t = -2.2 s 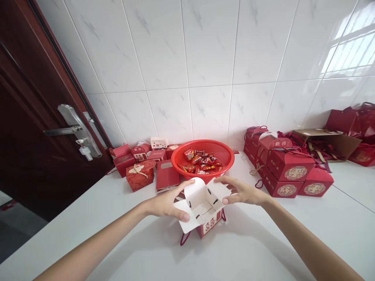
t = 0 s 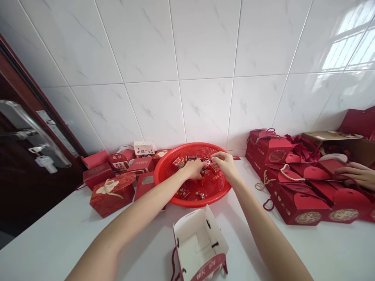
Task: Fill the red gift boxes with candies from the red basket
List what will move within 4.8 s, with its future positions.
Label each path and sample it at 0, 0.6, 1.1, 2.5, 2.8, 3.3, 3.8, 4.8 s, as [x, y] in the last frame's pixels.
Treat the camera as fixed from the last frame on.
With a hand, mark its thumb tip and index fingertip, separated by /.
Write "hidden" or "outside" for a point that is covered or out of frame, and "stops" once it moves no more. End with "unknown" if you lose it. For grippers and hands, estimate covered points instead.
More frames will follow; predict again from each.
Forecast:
left hand: [200, 179]/[204, 171] [204, 199]/[200, 190] [198, 195]/[197, 188] [211, 167]/[210, 164] [206, 171]/[216, 157] [211, 170]/[214, 153] [205, 169]/[212, 152] [201, 176]/[203, 176]
right hand: [212, 159]/[211, 158] [213, 159]/[211, 159] [212, 159]/[210, 159] [203, 158]/[203, 158] [203, 160]/[204, 157] [204, 164]/[204, 155] [205, 163]/[206, 161] [214, 157]/[213, 156]

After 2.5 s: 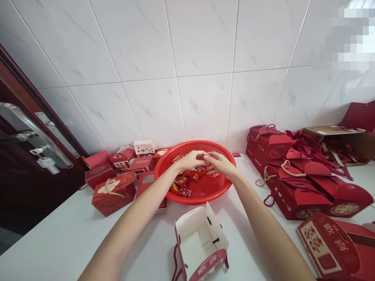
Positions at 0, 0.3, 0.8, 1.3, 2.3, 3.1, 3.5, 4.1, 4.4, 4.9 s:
handful of candies with bride-and-groom packet: [206, 162] [206, 161] [209, 159] [208, 160] [213, 160] [216, 152] [216, 153] [216, 152] [214, 155] [211, 154]
left hand: [211, 164]/[210, 162] [206, 169]/[215, 155] [211, 168]/[213, 150] [205, 167]/[212, 150] [201, 173]/[203, 174] [204, 158]/[210, 156] [192, 172]/[199, 164] [200, 166]/[200, 166] [205, 152]/[201, 154] [208, 147]/[203, 149]
right hand: [202, 156]/[203, 156] [203, 158]/[204, 155] [204, 162]/[204, 152] [205, 161]/[206, 159] [214, 155]/[212, 154] [208, 153]/[212, 153] [218, 155]/[220, 152] [216, 155]/[216, 152] [213, 151]/[213, 152] [213, 148]/[213, 152]

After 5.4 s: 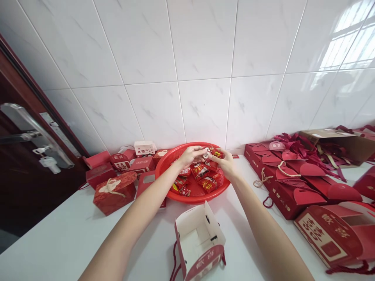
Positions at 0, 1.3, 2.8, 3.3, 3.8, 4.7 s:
red gift box with cord handles: [199, 243] [199, 243] [199, 243] [199, 243] [199, 243] [200, 251]
handful of candies with bride-and-groom packet: [212, 155] [214, 154] [212, 162] [207, 160] [205, 191] [197, 209]
red polka-dot candy packet: hidden hidden [184, 164] [183, 165] [166, 186] [194, 251]
left hand: [209, 148]/[205, 154] [190, 172]/[188, 173] [187, 148]/[188, 156] [188, 165]/[189, 162] [169, 195]/[171, 183] [176, 241]/[182, 239]
right hand: [207, 154]/[211, 151] [209, 152]/[212, 153] [207, 152]/[212, 161] [205, 147]/[207, 155] [198, 169]/[198, 178] [193, 195]/[191, 193]

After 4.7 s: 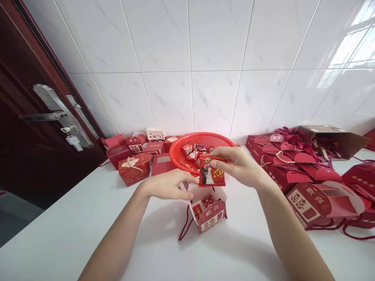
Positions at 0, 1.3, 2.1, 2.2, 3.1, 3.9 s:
red gift box with cord handles: [208, 209] [211, 205] [213, 203] [212, 203] [219, 203] [229, 199]
left hand: [193, 197]/[196, 197] [201, 194]/[214, 176] [209, 204]/[212, 191] [209, 204]/[213, 192] [216, 182]/[219, 166] [221, 189]/[227, 171]
right hand: [209, 162]/[206, 163] [214, 202]/[206, 190] [223, 181]/[220, 187] [222, 181]/[225, 194] [215, 184]/[221, 183] [237, 170]/[234, 178]

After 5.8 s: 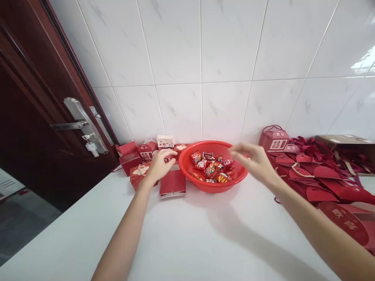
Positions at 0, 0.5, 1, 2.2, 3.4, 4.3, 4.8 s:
tall red gift box with window: [173, 182] [173, 182] [190, 203] [218, 216] [221, 209] [213, 210] [213, 210]
left hand: [174, 160]/[179, 157] [176, 178]/[181, 165] [188, 194]/[186, 192] [213, 188]/[207, 185] [210, 189]/[207, 190] [217, 185]/[228, 175] [209, 186]/[219, 178]
right hand: [232, 152]/[231, 154] [213, 214]/[212, 218] [205, 214]/[219, 226] [214, 186]/[219, 196] [235, 146]/[237, 155] [227, 152]/[228, 154] [227, 153]/[228, 155]

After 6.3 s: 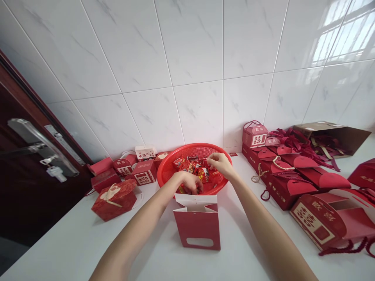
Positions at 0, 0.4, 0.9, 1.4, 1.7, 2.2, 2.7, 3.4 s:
small bunch of wrapped candies: hidden [204, 171] [207, 164] [207, 163] [208, 162] [209, 158] [210, 157] [208, 160]
left hand: [193, 197]/[201, 198] [202, 177]/[208, 171] [200, 178]/[201, 166] [188, 195]/[188, 190] [193, 189]/[193, 184] [192, 167]/[193, 164] [202, 179]/[199, 174] [203, 170]/[197, 169]

